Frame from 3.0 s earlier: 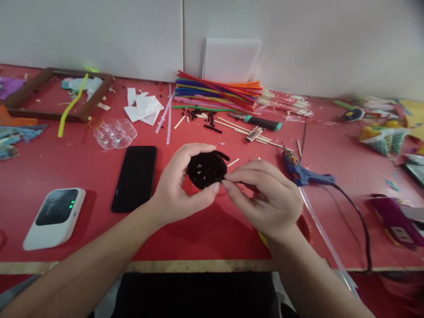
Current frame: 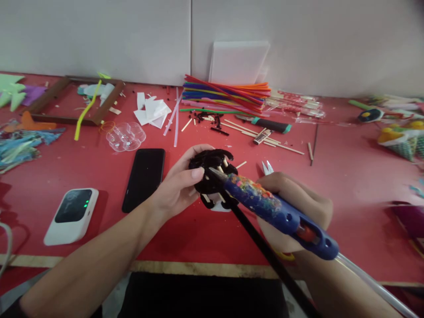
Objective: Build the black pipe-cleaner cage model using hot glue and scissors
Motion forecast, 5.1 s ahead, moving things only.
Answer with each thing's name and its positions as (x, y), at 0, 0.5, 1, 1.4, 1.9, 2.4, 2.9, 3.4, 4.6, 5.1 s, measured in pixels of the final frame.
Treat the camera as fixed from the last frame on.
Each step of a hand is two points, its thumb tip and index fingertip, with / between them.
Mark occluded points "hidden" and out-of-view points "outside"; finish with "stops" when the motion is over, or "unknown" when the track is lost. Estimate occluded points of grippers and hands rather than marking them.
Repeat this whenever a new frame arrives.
black pipe-cleaner cage model: (215, 179) (215, 180) (214, 179) (215, 179) (215, 181) (215, 180) (211, 172) (210, 174) (215, 192) (214, 193)
blue hot glue gun: (278, 213) (281, 214) (286, 213) (289, 213) (292, 208) (294, 206) (311, 182) (339, 196) stops
left hand: (205, 168)/(211, 151) (203, 168)/(211, 152) (204, 168)/(212, 152) (203, 165)/(212, 151) (202, 159)/(214, 152) (203, 160)/(215, 152) (199, 153)/(206, 147) (203, 155)/(205, 148) (210, 163)/(223, 163) (213, 165)/(224, 163)
right hand: (265, 207)/(257, 201) (265, 207)/(262, 204) (266, 204)/(265, 202) (269, 209)/(270, 203) (271, 202)/(272, 200) (273, 198)/(277, 200) (305, 193)/(304, 179) unknown

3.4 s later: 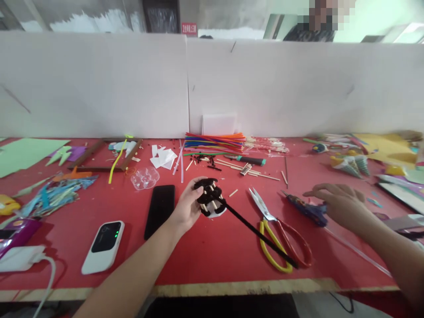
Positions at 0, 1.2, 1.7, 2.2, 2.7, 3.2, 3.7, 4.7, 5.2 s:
black pipe-cleaner cage model: (210, 198) (215, 210) (214, 211) (214, 212) (213, 210) (208, 196) (208, 193) (212, 197) (216, 200)
left hand: (204, 185)/(204, 181) (209, 190)/(218, 190) (211, 191)/(218, 190) (214, 193)/(219, 192) (215, 193)/(218, 192) (211, 191)/(204, 183) (213, 196)/(202, 184) (216, 199)/(212, 180) (218, 199)/(215, 182)

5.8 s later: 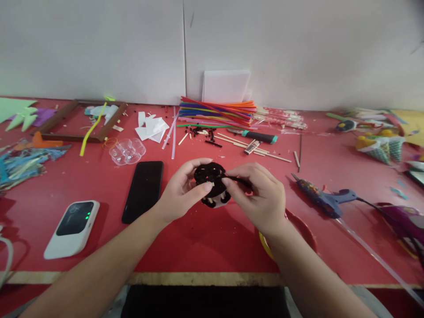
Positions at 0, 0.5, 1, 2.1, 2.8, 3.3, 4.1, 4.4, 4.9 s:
black pipe-cleaner cage model: (213, 184) (213, 186) (216, 185) (216, 195) (215, 193) (214, 193) (212, 192) (212, 192) (211, 187)
left hand: (212, 182)/(211, 164) (213, 181)/(213, 164) (217, 192)/(214, 166) (218, 202)/(221, 180) (224, 214)/(219, 180) (227, 218)/(218, 180) (225, 214)/(222, 174) (225, 213)/(221, 177) (222, 202)/(217, 172)
right hand: (226, 177)/(223, 177) (225, 178)/(217, 175) (227, 180)/(219, 175) (224, 182)/(221, 182) (222, 180)/(214, 175) (220, 182)/(217, 177) (219, 183)/(214, 182) (223, 183)/(214, 181) (219, 202)/(222, 206)

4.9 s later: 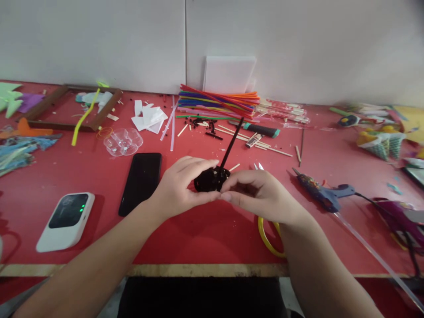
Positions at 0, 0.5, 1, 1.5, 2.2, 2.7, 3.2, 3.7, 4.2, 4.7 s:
black pipe-cleaner cage model: (212, 180) (210, 175) (213, 178) (213, 181) (214, 180) (215, 183) (215, 174) (212, 172) (214, 175) (210, 193)
left hand: (223, 195)/(219, 165) (220, 191)/(214, 160) (221, 194)/(222, 164) (224, 202)/(217, 169) (214, 187)/(212, 169) (213, 196)/(218, 173) (221, 193)/(225, 176) (219, 188)/(226, 172) (227, 201)/(219, 165) (214, 185)/(219, 170)
right hand: (220, 195)/(223, 199) (229, 167)/(237, 185) (224, 169)/(224, 170) (222, 169)/(223, 171) (222, 168)/(223, 172) (222, 171)/(222, 172) (223, 170)/(221, 171) (223, 171)/(221, 172) (223, 173)/(221, 174) (220, 183)/(224, 189)

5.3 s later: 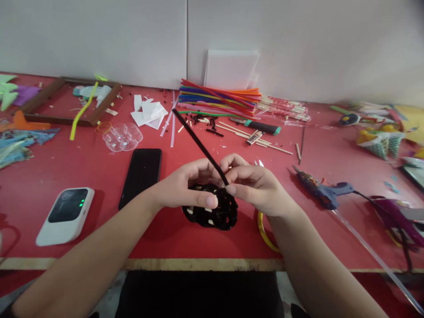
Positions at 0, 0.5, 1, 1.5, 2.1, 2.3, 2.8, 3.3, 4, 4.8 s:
black pipe-cleaner cage model: (210, 207) (210, 208) (213, 206) (210, 183) (213, 168) (214, 170) (209, 173) (214, 177) (218, 190) (212, 181)
left hand: (222, 209)/(219, 183) (214, 226)/(218, 179) (220, 222)/(215, 181) (227, 202)/(207, 168) (216, 170)/(211, 154) (211, 167)/(218, 158) (217, 184)/(215, 163) (213, 188)/(223, 165) (220, 186)/(223, 170) (213, 180)/(220, 169)
right hand: (223, 190)/(223, 193) (223, 194)/(222, 195) (225, 188)/(221, 188) (227, 169)/(228, 168) (227, 162)/(225, 164) (222, 165)/(220, 167) (221, 165)/(221, 170) (230, 166)/(231, 166) (227, 176)/(236, 173) (218, 171)/(227, 167)

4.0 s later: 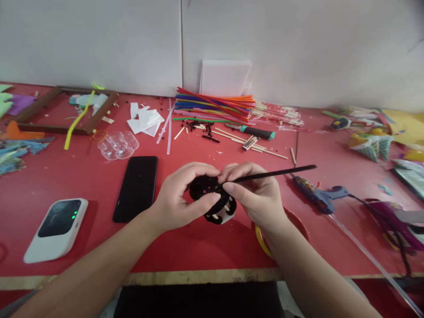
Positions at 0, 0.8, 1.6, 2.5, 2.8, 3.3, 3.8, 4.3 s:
black pipe-cleaner cage model: (213, 199) (207, 189) (208, 194) (206, 180) (205, 180) (209, 180) stops
left hand: (215, 194)/(218, 178) (209, 188)/(215, 176) (208, 190)/(216, 175) (214, 194)/(227, 175) (202, 190)/(210, 169) (216, 201)/(217, 167) (203, 172)/(205, 175) (206, 178)/(204, 182)
right hand: (222, 185)/(231, 182) (213, 179)/(222, 174) (213, 183)/(219, 179) (211, 189)/(221, 179) (214, 183)/(222, 177) (219, 178)/(226, 171) (219, 180)/(226, 173) (216, 183)/(225, 175)

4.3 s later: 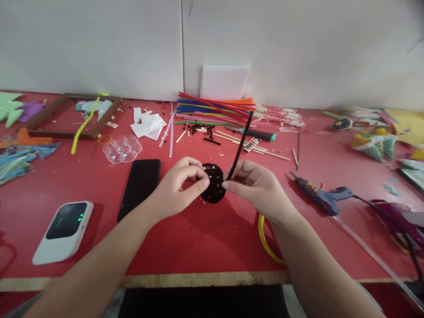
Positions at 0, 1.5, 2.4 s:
black pipe-cleaner cage model: (213, 183) (210, 190) (195, 187)
left hand: (208, 180)/(206, 184) (217, 194)/(220, 179) (186, 163)/(195, 162)
right hand: (218, 185)/(226, 177) (216, 184)/(222, 178) (269, 203)/(269, 198)

